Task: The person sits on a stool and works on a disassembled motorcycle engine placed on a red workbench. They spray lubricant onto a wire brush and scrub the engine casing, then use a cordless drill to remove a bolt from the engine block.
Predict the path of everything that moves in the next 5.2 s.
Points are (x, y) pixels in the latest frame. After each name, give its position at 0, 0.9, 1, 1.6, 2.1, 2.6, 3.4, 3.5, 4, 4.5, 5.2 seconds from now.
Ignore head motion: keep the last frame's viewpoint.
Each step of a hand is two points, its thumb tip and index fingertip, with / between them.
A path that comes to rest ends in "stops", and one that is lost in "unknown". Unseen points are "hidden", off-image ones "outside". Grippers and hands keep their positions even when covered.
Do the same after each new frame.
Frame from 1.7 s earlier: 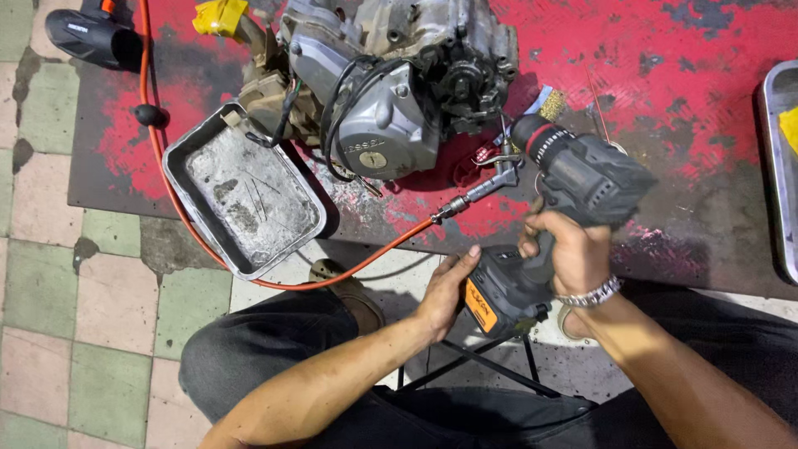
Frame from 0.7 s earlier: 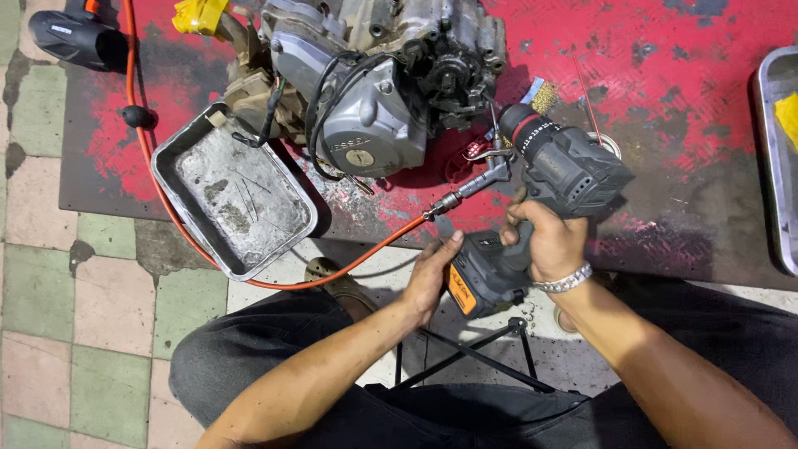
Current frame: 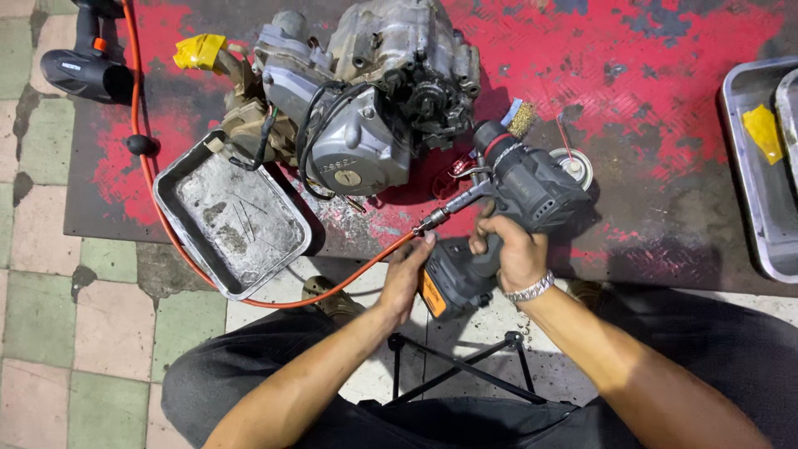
grey cordless drill: (517, 212) (519, 204) (520, 204) (518, 204) (524, 204) (520, 206) (530, 200) (527, 197) (515, 192) (517, 194) (524, 185)
left hand: (428, 237)/(434, 242) (428, 233)/(439, 233) (429, 232)/(440, 233) (432, 233)/(445, 234) (438, 231)/(449, 231) (440, 238)/(450, 239) (444, 231)/(457, 237) (441, 229)/(447, 235) (431, 224)/(443, 227) (429, 231)/(437, 230) (439, 229)/(448, 230)
right hand: (487, 221)/(486, 213) (490, 214)/(490, 203) (490, 213)/(490, 203) (486, 213)/(487, 203) (493, 211)/(494, 201) (491, 214)/(493, 205) (500, 206)/(501, 198) (496, 204)/(499, 195) (486, 194)/(486, 188) (486, 202)/(486, 195) (497, 192)/(497, 183)

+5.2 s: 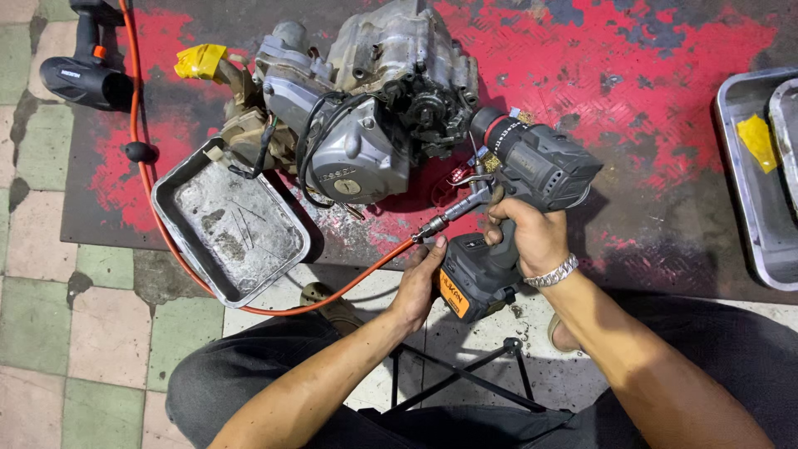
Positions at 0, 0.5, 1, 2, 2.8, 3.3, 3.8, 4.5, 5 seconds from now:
grey cordless drill: (524, 200) (529, 202) (473, 215) (710, 240) (722, 217) stops
brass wire brush: (514, 121) (514, 121) (514, 121) (514, 121) (437, 184) (482, 154) (471, 75) (478, 75) (483, 60)
left hand: (439, 241)/(447, 242) (434, 249)/(432, 251) (451, 191)/(480, 197) (440, 223)/(426, 205) (415, 197)/(408, 199) (461, 307)/(453, 263) (419, 174)/(414, 148) stops
right hand: (498, 206)/(497, 197) (495, 214)/(494, 205) (453, 238)/(458, 234) (640, 236)/(646, 221) (628, 237)/(707, 239) (478, 211)/(483, 191) (487, 159)/(489, 150) (484, 155)/(481, 168) (494, 155)/(500, 146)

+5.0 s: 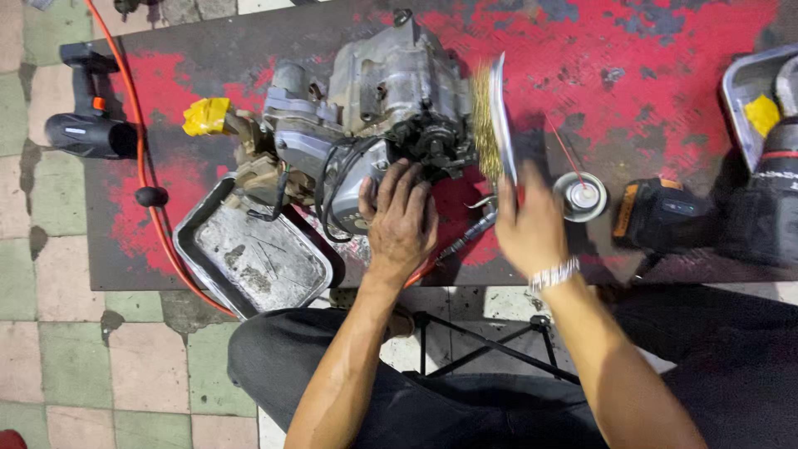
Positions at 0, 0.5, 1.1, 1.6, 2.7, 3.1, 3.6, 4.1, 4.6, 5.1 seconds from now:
brass wire brush: (495, 135) (473, 112) (484, 80) (478, 141) (490, 99) (530, 258) (517, 225) (506, 252) (488, 292) (488, 292)
metal air blow gun with orange hose: (479, 227) (479, 227) (479, 227) (479, 227) (479, 227) (491, 212) (466, 249) (502, 301) (500, 305) (492, 319)
left hand: (431, 199)/(427, 181) (433, 199)/(427, 181) (430, 196)/(426, 180) (430, 198)/(427, 179) (431, 210)/(426, 188) (466, 242)/(459, 213) (438, 275)/(431, 254) (491, 356)/(483, 329) (490, 367)/(481, 319) (482, 371)/(475, 321)
right hand: (504, 180)/(508, 166) (477, 151)/(488, 146) (490, 128)/(496, 120) (481, 173)/(484, 166) (495, 127)/(494, 135) (522, 284)/(526, 285) (510, 244)/(536, 229) (519, 226)/(505, 245) (508, 218)/(499, 232) (497, 244)/(481, 241)

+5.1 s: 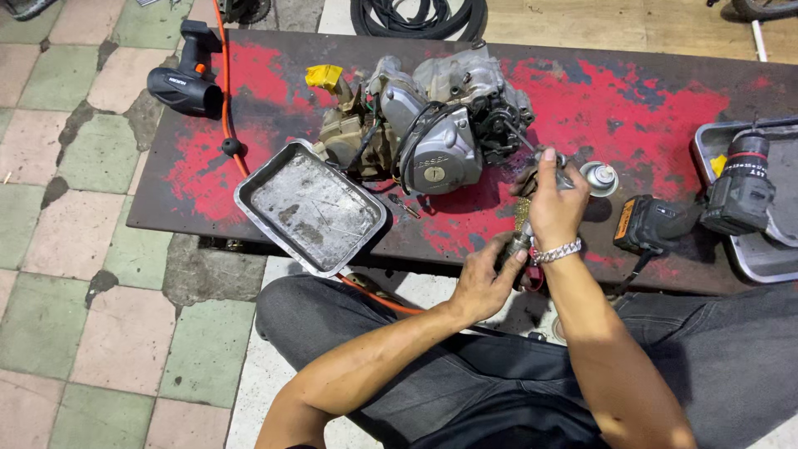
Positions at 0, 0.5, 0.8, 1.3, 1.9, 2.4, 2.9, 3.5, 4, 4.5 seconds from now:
brass wire brush: (524, 218) (524, 218) (524, 218) (524, 218) (524, 218) (524, 218) (535, 204) (542, 181) (530, 90) (515, 200)
metal air blow gun with orange hose: (534, 218) (545, 224) (540, 222) (533, 221) (534, 232) (499, 263) (452, 214) (472, 203) stops
left hand: (524, 253)/(515, 233) (533, 261)/(524, 238) (531, 262)/(521, 242) (527, 262)/(516, 241) (533, 278)/(517, 269) (445, 302)/(442, 301) (416, 232)/(413, 226) (477, 207)/(477, 195) (474, 161)/(476, 145) (489, 233)/(489, 220)
right hand: (550, 152)/(534, 162) (575, 167)/(560, 183) (561, 167)/(547, 183) (547, 173)/(531, 184) (542, 188)/(523, 184) (513, 235)/(508, 239) (502, 248)/(518, 238) (514, 237)/(514, 239) (521, 169)/(523, 174) (509, 246)/(515, 247)

